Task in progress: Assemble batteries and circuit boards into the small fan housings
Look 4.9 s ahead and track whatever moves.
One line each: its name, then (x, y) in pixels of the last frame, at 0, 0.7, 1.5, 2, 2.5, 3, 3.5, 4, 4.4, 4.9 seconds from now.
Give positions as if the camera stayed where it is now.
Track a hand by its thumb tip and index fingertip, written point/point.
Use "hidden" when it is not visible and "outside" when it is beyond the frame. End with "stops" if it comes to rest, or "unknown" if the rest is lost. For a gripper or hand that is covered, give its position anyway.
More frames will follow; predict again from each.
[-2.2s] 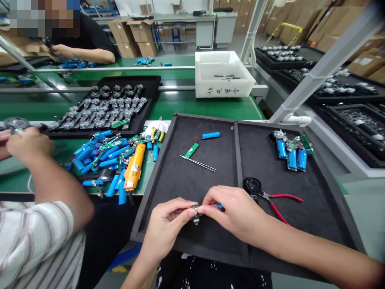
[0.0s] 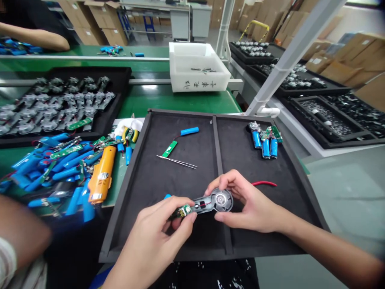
green circuit board wired to a blue battery: (182, 212) (188, 219) (193, 209) (192, 208) (201, 212) (202, 213) (201, 214) (200, 215) (200, 211) (191, 190)
black fan housing with round head: (211, 203) (211, 213) (206, 219) (204, 223) (206, 221) (205, 222) (204, 222) (204, 225) (204, 221) (197, 199)
left hand: (192, 216)/(194, 209) (195, 219)/(192, 228) (201, 211)/(203, 210) (192, 213)/(196, 211) (196, 216)/(206, 212) (197, 219)/(209, 214) (189, 219)/(207, 212) (193, 217)/(210, 214) (195, 212)/(212, 210) (192, 192)/(196, 195)
right hand: (220, 219)/(223, 195) (220, 231)/(228, 213) (205, 214)/(204, 213) (210, 213)/(207, 216) (212, 210)/(210, 213) (213, 213)/(211, 215) (212, 213)/(210, 215) (210, 213)/(210, 214) (208, 210)/(211, 211) (203, 184)/(202, 183)

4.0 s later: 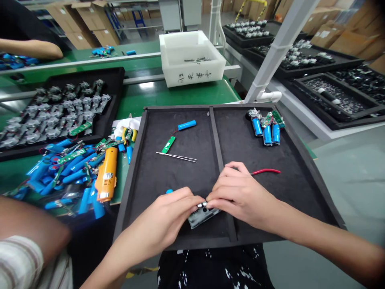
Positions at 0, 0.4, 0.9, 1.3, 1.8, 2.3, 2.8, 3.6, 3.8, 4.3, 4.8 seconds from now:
green circuit board wired to a blue battery: (200, 206) (200, 202) (189, 182) (173, 171) (176, 115) (195, 132) (194, 129) (191, 129) stops
black fan housing with round head: (205, 214) (205, 211) (195, 191) (192, 168) (191, 118) (208, 127) (206, 125) stops
left hand: (193, 208)/(210, 204) (195, 203)/(211, 200) (190, 184)/(195, 187) (179, 170)/(183, 172) (181, 114)/(183, 119) (199, 131)/(198, 135) (198, 128)/(196, 133) (195, 126)/(193, 130) stops
right hand: (210, 203)/(210, 204) (208, 200)/(212, 201) (200, 175)/(200, 174) (201, 177)/(187, 156) (201, 108)/(183, 132) (203, 118)/(202, 119) (208, 117)/(202, 107) (212, 113)/(207, 111) (212, 113)/(207, 111) (212, 114)/(207, 110) (212, 113)/(204, 110)

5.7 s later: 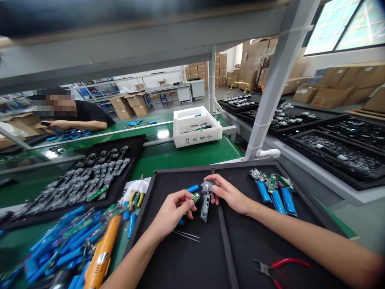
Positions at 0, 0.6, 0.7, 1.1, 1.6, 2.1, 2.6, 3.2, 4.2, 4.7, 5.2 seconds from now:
green circuit board wired to a blue battery: (194, 200) (190, 203) (190, 203) (203, 226) (202, 225) (202, 225) (201, 222) (202, 222) (192, 200) (199, 185) (198, 207)
black fan housing with round head: (206, 199) (205, 197) (204, 196) (207, 206) (211, 209) (210, 210) (209, 209) (209, 209) (183, 191) (184, 187) (171, 258)
left hand: (197, 201)/(195, 203) (179, 187)/(194, 199) (177, 187)/(194, 199) (210, 225)/(209, 227) (209, 227)/(207, 227) (210, 226)/(205, 228) (209, 224)/(204, 228) (208, 223)/(205, 226) (196, 202)/(194, 199) (193, 194)/(194, 207) (198, 213)/(202, 203)
right hand: (211, 187)/(205, 181) (213, 185)/(207, 179) (214, 185)/(207, 179) (213, 196)/(208, 188) (213, 197)/(207, 189) (213, 197)/(206, 190) (214, 193)/(204, 190) (212, 194)/(203, 190) (208, 226)/(201, 212) (207, 186)/(208, 197) (202, 209)/(204, 215)

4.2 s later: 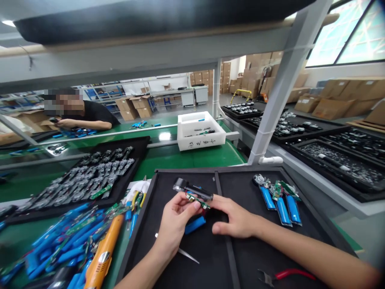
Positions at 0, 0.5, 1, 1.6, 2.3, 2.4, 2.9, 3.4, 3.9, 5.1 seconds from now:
green circuit board wired to a blue battery: (197, 201) (204, 188) (203, 208) (208, 216) (209, 227) (211, 226) (227, 228) (225, 231) stops
black fan housing with round head: (192, 191) (192, 188) (184, 251) (204, 267) (204, 267) (204, 267) (209, 248) (195, 251) (196, 249) (198, 247)
left hand: (202, 203)/(199, 201) (198, 196)/(198, 209) (204, 214)/(208, 205) (206, 219)/(210, 214) (210, 224)/(216, 222) (212, 225)/(216, 225) (212, 242)/(225, 223) (205, 251)/(214, 226) (199, 239)/(211, 213) (198, 241)/(211, 212)
right hand: (213, 228)/(205, 214) (212, 189)/(213, 199) (207, 211)/(209, 217) (211, 216)/(208, 217) (214, 222)/(218, 226) (215, 223)/(220, 227) (234, 230)/(230, 224) (226, 233)/(227, 237) stops

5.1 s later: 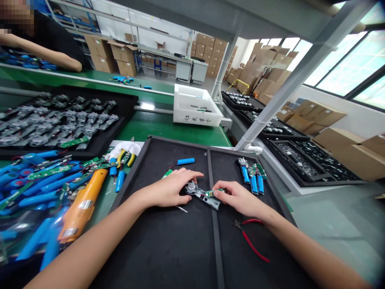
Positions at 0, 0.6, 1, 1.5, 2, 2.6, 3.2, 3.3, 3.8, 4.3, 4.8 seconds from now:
green circuit board wired to a blue battery: (211, 193) (214, 184) (210, 180) (209, 181) (206, 179) (206, 180) (205, 181) (205, 181) (209, 182) (207, 191) (210, 194)
left hand: (189, 198)/(204, 177) (209, 188)/(214, 177) (205, 180)/(215, 176) (209, 183)/(211, 180) (207, 179)/(206, 178) (205, 181)/(208, 180) (206, 182)/(207, 180) (206, 182)/(207, 181) (208, 184)/(211, 183) (197, 198)/(206, 175) (192, 200)/(201, 183)
right hand: (214, 193)/(214, 198) (214, 189)/(206, 175) (210, 182)/(212, 188) (212, 184)/(209, 185) (209, 179)/(207, 182) (211, 183)/(207, 185) (210, 183)/(209, 186) (209, 182)/(210, 186) (211, 184)/(210, 184) (214, 190)/(212, 190) (209, 196)/(211, 199)

